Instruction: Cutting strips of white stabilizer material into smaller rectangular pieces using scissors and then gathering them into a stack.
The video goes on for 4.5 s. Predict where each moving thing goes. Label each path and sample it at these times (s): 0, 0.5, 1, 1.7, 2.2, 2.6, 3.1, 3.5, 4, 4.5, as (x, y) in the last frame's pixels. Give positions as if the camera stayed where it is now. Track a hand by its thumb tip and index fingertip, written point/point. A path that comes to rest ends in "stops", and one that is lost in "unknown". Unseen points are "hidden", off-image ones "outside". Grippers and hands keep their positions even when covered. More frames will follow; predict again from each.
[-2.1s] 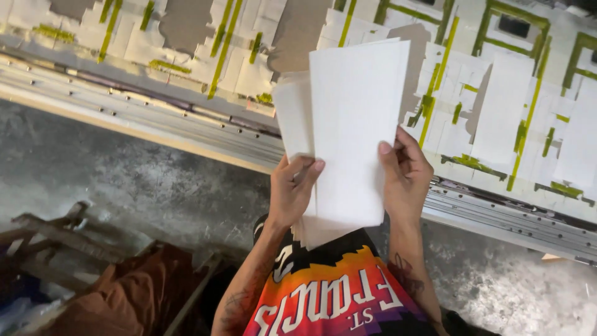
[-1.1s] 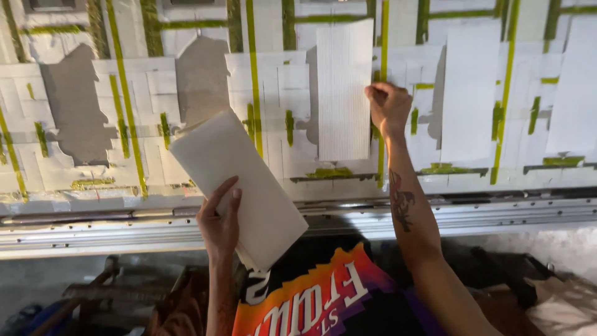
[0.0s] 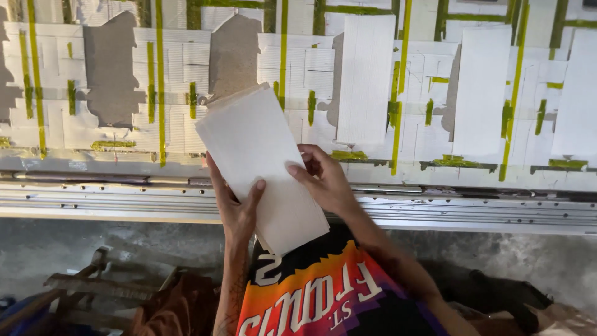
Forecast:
stack of white stabilizer sheets: (262, 170) (201, 199) (91, 199) (42, 199) (76, 174) (113, 115) (134, 107) (143, 111) (123, 127) (9, 171)
white stabilizer sheet: hidden (228, 189) (186, 199) (122, 189) (149, 161) (175, 129) (249, 78) (248, 76) stops
left hand: (261, 177)/(204, 147) (196, 201)/(183, 183) (97, 220)/(79, 195) (72, 218)/(76, 214) (94, 178)/(107, 193) (132, 129)/(139, 144) (132, 100)/(142, 107) (139, 106)/(149, 110) (112, 137)/(55, 100) outside
right hand: (291, 171)/(292, 152) (247, 180)/(249, 183) (140, 206)/(155, 189) (109, 204)/(117, 184) (143, 164)/(152, 151) (192, 128)/(193, 124) (263, 71)/(265, 70) (269, 65)/(267, 67) (164, 132)/(176, 124) (140, 132)/(122, 118)

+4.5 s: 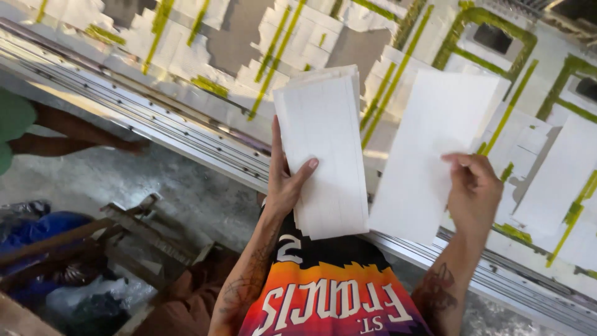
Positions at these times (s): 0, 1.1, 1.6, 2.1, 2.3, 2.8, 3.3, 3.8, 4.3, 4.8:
stack of white stabilizer sheets: (323, 154) (191, 110) (232, 95) (253, 85) (256, 91) (261, 91) (254, 90) (163, 72) (33, 12) outside
white stabilizer sheet: (434, 154) (241, 99) (277, 105) (355, 66) (357, 68) stops
white stabilizer sheet: hidden hidden hidden hidden hidden hidden hidden (277, 89) (105, 50) (58, 5)
left hand: (317, 156)/(292, 119) (201, 128)/(206, 135) (241, 122)/(235, 136) (257, 87)/(257, 88) (258, 95)/(259, 93) (262, 95)/(266, 91) (246, 93)/(215, 57) (147, 72)/(154, 67) (40, 31)/(48, 29) outside
right hand: (447, 166)/(445, 150) (262, 125)/(272, 107) (302, 133)/(309, 123) (370, 80)/(374, 78) (371, 77)/(374, 81) (377, 85)/(382, 83) (279, 108)/(293, 109) (291, 95)/(287, 88) (122, 60)/(131, 64) (76, 34)/(94, 16)

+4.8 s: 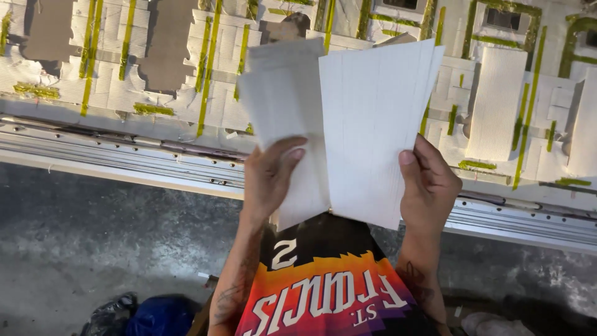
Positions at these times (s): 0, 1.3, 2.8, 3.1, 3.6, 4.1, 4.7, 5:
stack of white stabilizer sheets: (287, 133) (344, 95) (305, 109) (274, 127) (135, 112) (113, 123) (142, 125) (120, 121)
white stabilizer sheet: (373, 135) (382, 97) (397, 81) stops
white stabilizer sheet: hidden hidden (337, 130) (359, 120) (214, 120) (167, 115) (174, 107) (157, 98)
left hand: (300, 151)/(306, 138) (358, 106)/(358, 109) (329, 121)/(314, 125) (271, 122)/(265, 132) (156, 122)/(155, 125) (94, 119)/(120, 112) (148, 142)/(170, 141) (138, 134)/(151, 140)
right hand: (410, 157)/(417, 137) (414, 109)/(416, 106) (359, 131)/(366, 140) (375, 112)/(374, 110) (227, 120)/(235, 132) (191, 115)/(233, 61) (193, 100)/(206, 96) (187, 114)/(192, 98)

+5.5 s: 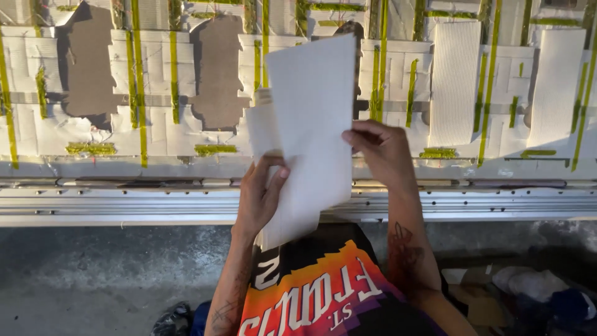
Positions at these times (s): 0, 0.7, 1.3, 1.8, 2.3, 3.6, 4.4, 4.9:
stack of white stabilizer sheets: (269, 168) (270, 143) (263, 141) (212, 171) (98, 210) outside (69, 155) (89, 151)
white stabilizer sheet: (314, 126) (348, 76) stops
white stabilizer sheet: hidden hidden hidden (267, 155) (201, 148) (60, 193) (192, 77) (227, 73)
left hand: (280, 169)/(281, 172) (265, 150)/(268, 156) (261, 147)/(262, 145) (230, 173)/(229, 171) (77, 220)/(92, 210) (15, 218)/(33, 223) (61, 143)/(66, 136) (80, 142)/(82, 136)
right hand: (347, 135)/(345, 127) (365, 76)/(371, 73) (372, 70)/(377, 66) (285, 156)/(289, 164) (222, 168)/(224, 164) (111, 202)/(124, 187) (215, 85)/(218, 84) (250, 77)/(253, 75)

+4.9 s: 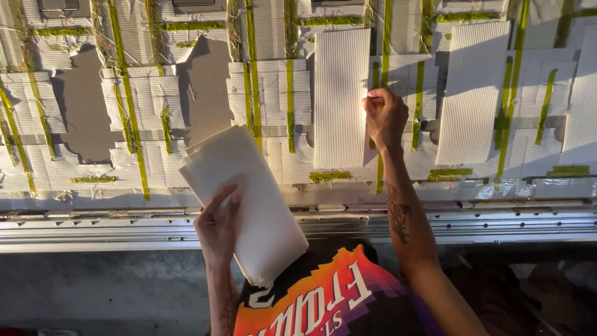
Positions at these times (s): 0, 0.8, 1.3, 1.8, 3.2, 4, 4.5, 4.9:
stack of white stabilizer sheets: (245, 203) (222, 235) (86, 263) (0, 268) outside (81, 199) (73, 200) (61, 212)
white stabilizer sheet: hidden hidden (180, 235) (87, 242) (43, 259) (215, 101) stops
left hand: (238, 196)/(236, 188) (210, 244)/(214, 247) (78, 261)/(85, 261) outside (21, 265)/(36, 271) (64, 196)/(78, 204) (58, 201)/(67, 203) (39, 227)/(24, 206)
right hand: (364, 100)/(368, 98) (266, 219)/(267, 223) (206, 218)/(206, 213) (115, 235)/(126, 215) (87, 261)/(90, 249) (239, 98)/(243, 92) (213, 104)/(217, 98) (104, 215)/(121, 215)

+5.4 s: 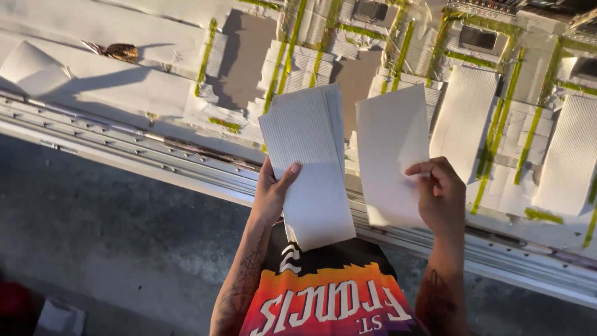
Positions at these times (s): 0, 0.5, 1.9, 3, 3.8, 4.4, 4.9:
stack of white stabilizer sheets: (310, 166) (206, 144) (232, 111) (257, 98) (170, 110) (74, 63) (92, 74)
white stabilizer sheet: (394, 157) (251, 148) (308, 106) (357, 93) stops
white stabilizer sheet: hidden hidden hidden hidden (246, 121) (139, 87) (119, 61)
left hand: (303, 164)/(294, 152) (210, 140)/(195, 115) (242, 116)/(245, 111) (248, 99)/(251, 86) (160, 110)/(168, 108) (70, 62)/(88, 52) (87, 73)/(105, 85)
right hand: (412, 176)/(405, 172) (274, 153)/(288, 151) (325, 118)/(330, 116) (314, 103)/(320, 102) (265, 110)/(256, 108) (146, 94)/(150, 100) (133, 83)/(144, 57)

